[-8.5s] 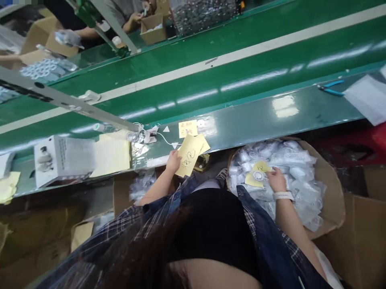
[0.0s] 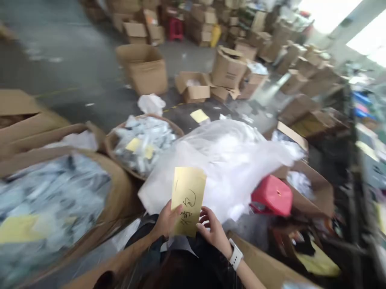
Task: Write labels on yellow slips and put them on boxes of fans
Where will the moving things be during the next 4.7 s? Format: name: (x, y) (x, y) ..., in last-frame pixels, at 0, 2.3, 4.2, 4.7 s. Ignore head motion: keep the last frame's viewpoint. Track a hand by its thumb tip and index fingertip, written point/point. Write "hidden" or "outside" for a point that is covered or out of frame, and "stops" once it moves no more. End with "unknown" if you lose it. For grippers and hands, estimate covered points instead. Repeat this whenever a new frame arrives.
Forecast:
stack of yellow paper slips: (188, 200) (312, 214) (328, 179) (360, 178)
right hand: (199, 222)/(200, 208) (338, 237)/(327, 241) (368, 199)/(362, 202) (372, 182)/(364, 183)

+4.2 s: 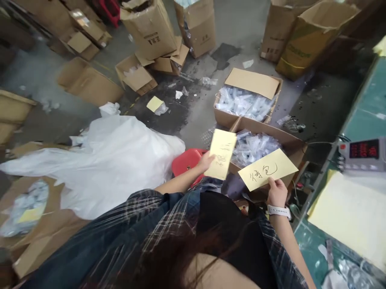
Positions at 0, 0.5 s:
stack of yellow paper slips: (220, 154) (252, 146)
left hand: (216, 154)/(215, 152) (250, 144)/(249, 144)
right hand: (268, 176)/(267, 179) (266, 151)/(261, 153)

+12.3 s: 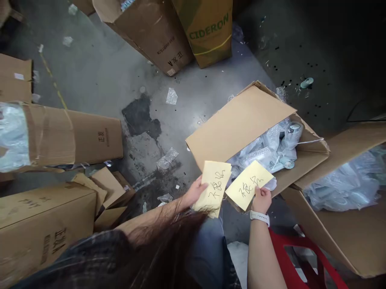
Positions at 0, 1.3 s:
stack of yellow paper slips: (213, 187) (203, 151)
yellow slip marked 不良品: (249, 185) (243, 142)
left hand: (209, 184)/(211, 178) (200, 151)/(200, 152)
right hand: (257, 184)/(259, 188) (254, 148)/(257, 148)

